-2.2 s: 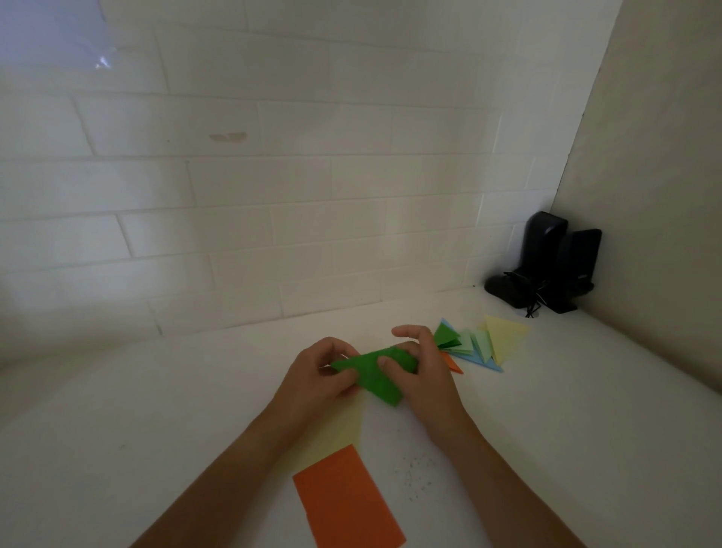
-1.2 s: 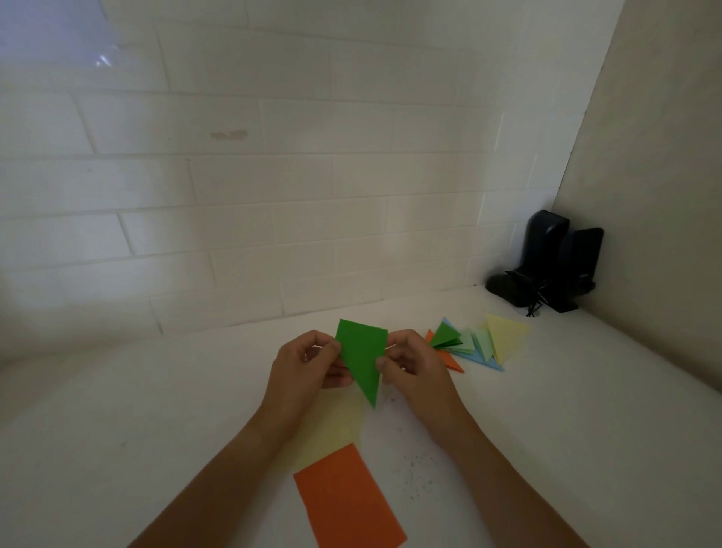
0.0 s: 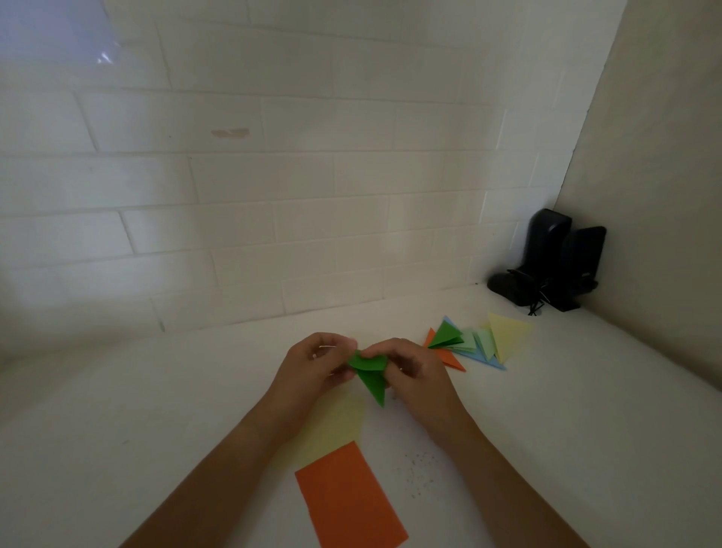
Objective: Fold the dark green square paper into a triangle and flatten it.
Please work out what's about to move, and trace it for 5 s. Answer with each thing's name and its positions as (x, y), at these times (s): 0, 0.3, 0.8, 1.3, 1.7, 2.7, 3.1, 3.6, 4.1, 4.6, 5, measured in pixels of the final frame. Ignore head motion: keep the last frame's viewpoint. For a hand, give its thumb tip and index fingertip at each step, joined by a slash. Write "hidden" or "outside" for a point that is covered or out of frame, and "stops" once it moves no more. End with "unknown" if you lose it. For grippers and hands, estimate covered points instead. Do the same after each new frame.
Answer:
dark green folded paper: (371, 373) (369, 378) (362, 382) (363, 387) (364, 389) (371, 388) (368, 385) (370, 383) (374, 379) (373, 386) (374, 387)
left hand: (348, 340)/(352, 348) (357, 357)/(349, 346) (349, 344)/(357, 352) (359, 354)/(362, 358) (357, 351)/(363, 361) (355, 351)/(362, 359) (358, 354)/(363, 364) (360, 359)/(363, 359) (362, 360)/(358, 356) (365, 363)/(361, 360) (362, 361)/(363, 359)
right hand: (388, 364)/(365, 352) (381, 348)/(372, 366) (367, 364)/(365, 376) (365, 369)/(366, 378) (368, 360)/(364, 375) (373, 361)/(375, 374) (374, 358)/(376, 372) (372, 358)/(372, 369) (377, 353)/(370, 359) (373, 359)/(368, 367) (373, 358)/(371, 365)

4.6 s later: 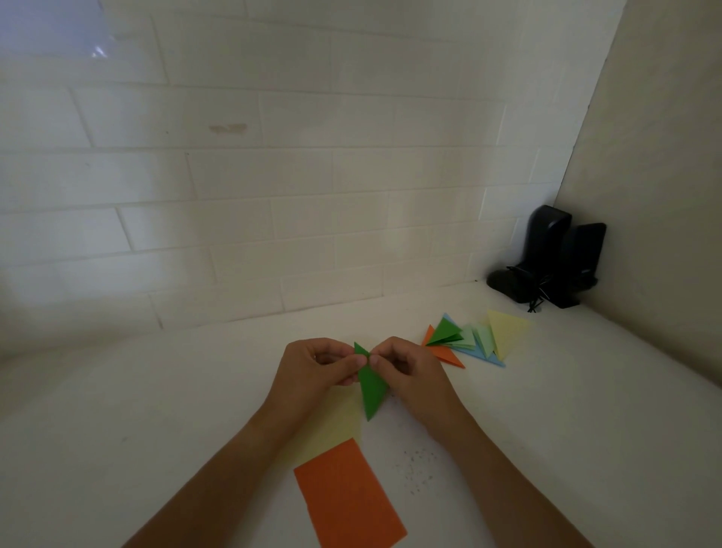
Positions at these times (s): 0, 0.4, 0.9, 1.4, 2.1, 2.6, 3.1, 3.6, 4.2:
dark green folded paper: (372, 383) (373, 384) (374, 389) (379, 384) (383, 373) (372, 376) (369, 377) (378, 383) (382, 385)

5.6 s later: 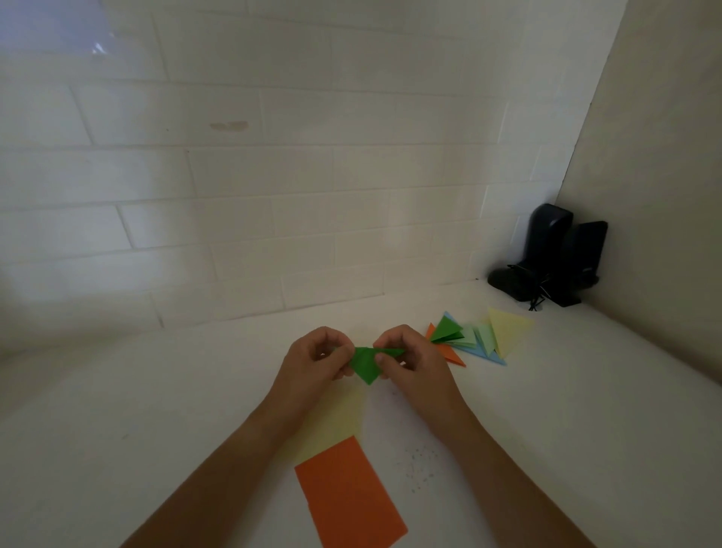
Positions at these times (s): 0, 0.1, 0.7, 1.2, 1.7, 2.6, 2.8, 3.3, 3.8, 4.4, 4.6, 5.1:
dark green folded paper: (368, 363) (369, 362) (361, 354) (357, 348) (358, 350) (375, 358) (376, 356) (373, 346) (374, 348) (371, 358) (371, 373) (376, 382)
left hand: (347, 349)/(351, 353) (350, 350)/(354, 355) (346, 345)/(349, 351) (339, 356)/(337, 337) (339, 355)/(337, 337) (357, 361)/(354, 360) (359, 356)/(358, 357) (357, 356)/(352, 345) (361, 364)/(355, 346) (339, 349)/(346, 348) (343, 354)/(352, 352) (354, 352)/(358, 355)
right hand: (377, 356)/(376, 349) (379, 357)/(376, 351) (371, 362)/(367, 357) (401, 351)/(376, 353) (390, 364)/(375, 348) (380, 367)/(365, 365) (387, 365)/(366, 354) (385, 356)/(366, 348) (375, 355)/(369, 345) (384, 337)/(379, 348) (377, 345)/(381, 340) (375, 357)/(370, 350)

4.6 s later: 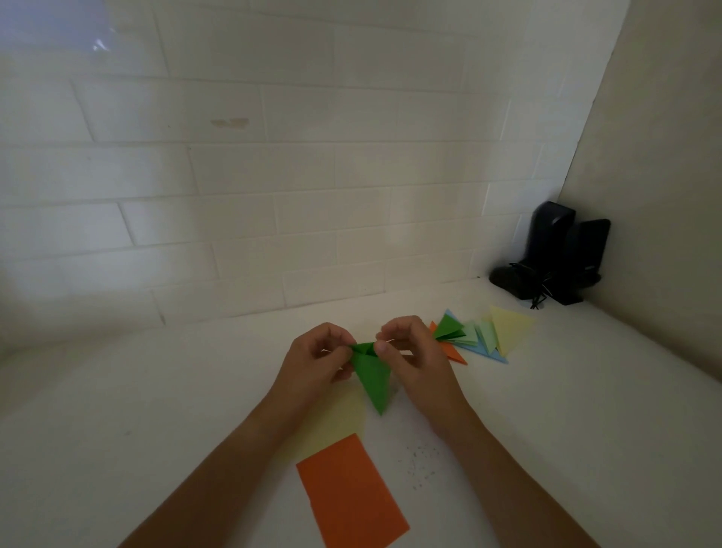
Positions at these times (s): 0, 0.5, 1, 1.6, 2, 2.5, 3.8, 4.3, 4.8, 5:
dark green folded paper: (372, 371) (378, 380) (377, 373) (382, 377) (384, 372) (385, 368) (379, 374) (376, 375) (372, 353) (371, 347)
left hand: (344, 351)/(353, 350) (356, 349)/(359, 352) (348, 358)/(362, 350) (354, 352)/(358, 352) (351, 353)/(354, 352) (359, 355)/(367, 351) (362, 356)/(366, 360) (359, 355)/(363, 360) (346, 353)/(356, 349) (348, 353)/(355, 348)
right hand: (378, 342)/(383, 337) (377, 354)/(372, 348) (384, 346)/(383, 345) (378, 357)/(374, 351) (395, 351)/(367, 354) (383, 336)/(368, 349) (378, 350)/(377, 360) (378, 350)/(374, 360) (385, 343)/(382, 348) (384, 350)/(382, 348)

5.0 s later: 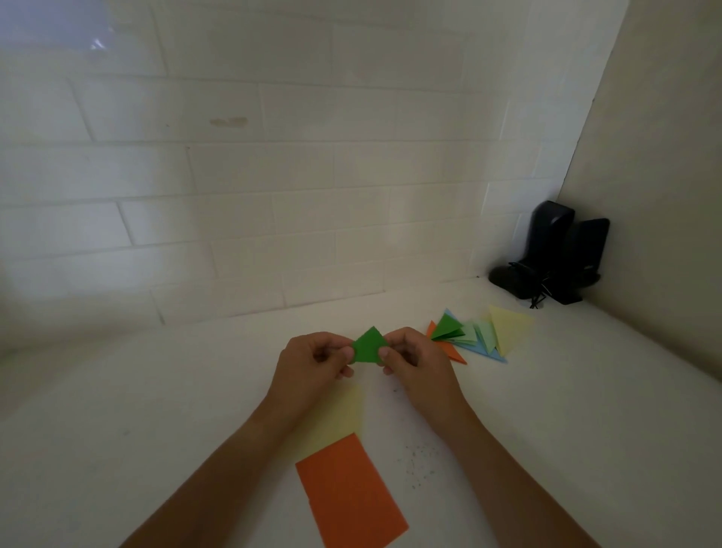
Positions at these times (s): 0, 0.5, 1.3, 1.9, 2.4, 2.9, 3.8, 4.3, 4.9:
dark green folded paper: (370, 347) (365, 340) (370, 376) (369, 360) (369, 365) (368, 380) (377, 381) (373, 378) (367, 372)
left hand: (347, 353)/(354, 348) (339, 339)/(352, 339) (361, 347)/(357, 363) (359, 347)/(367, 343) (359, 344)/(368, 338) (360, 348)/(365, 351) (359, 350)/(368, 343) (355, 342)/(363, 342) (356, 342)/(359, 351)
right hand: (383, 350)/(381, 348) (388, 357)/(376, 346) (372, 353)/(369, 363) (364, 360)/(367, 373) (362, 357)/(363, 373) (365, 355)/(364, 368) (371, 351)/(368, 368) stops

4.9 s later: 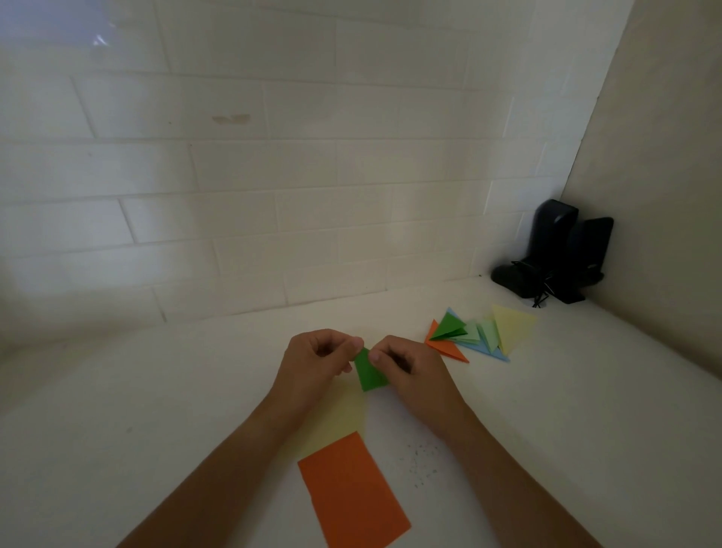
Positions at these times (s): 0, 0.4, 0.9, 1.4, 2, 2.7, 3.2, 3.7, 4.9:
dark green folded paper: (369, 371) (361, 360) (356, 349) (358, 336) (373, 338) (376, 341) (382, 347) (379, 342) (366, 329)
left hand: (358, 341)/(362, 349) (353, 341)/(352, 355) (341, 328)/(342, 347) (351, 338)/(356, 344) (355, 328)/(359, 335) (348, 338)/(353, 334) (363, 351)/(363, 361) (360, 349)/(362, 360) (338, 336)/(348, 342)
right hand: (373, 352)/(371, 367) (376, 350)/(374, 363) (386, 343)/(384, 360) (387, 343)/(384, 361) (380, 348)/(377, 350) (392, 338)/(386, 362) (372, 355)/(370, 356) (378, 352)/(379, 360) (391, 347)/(391, 356)

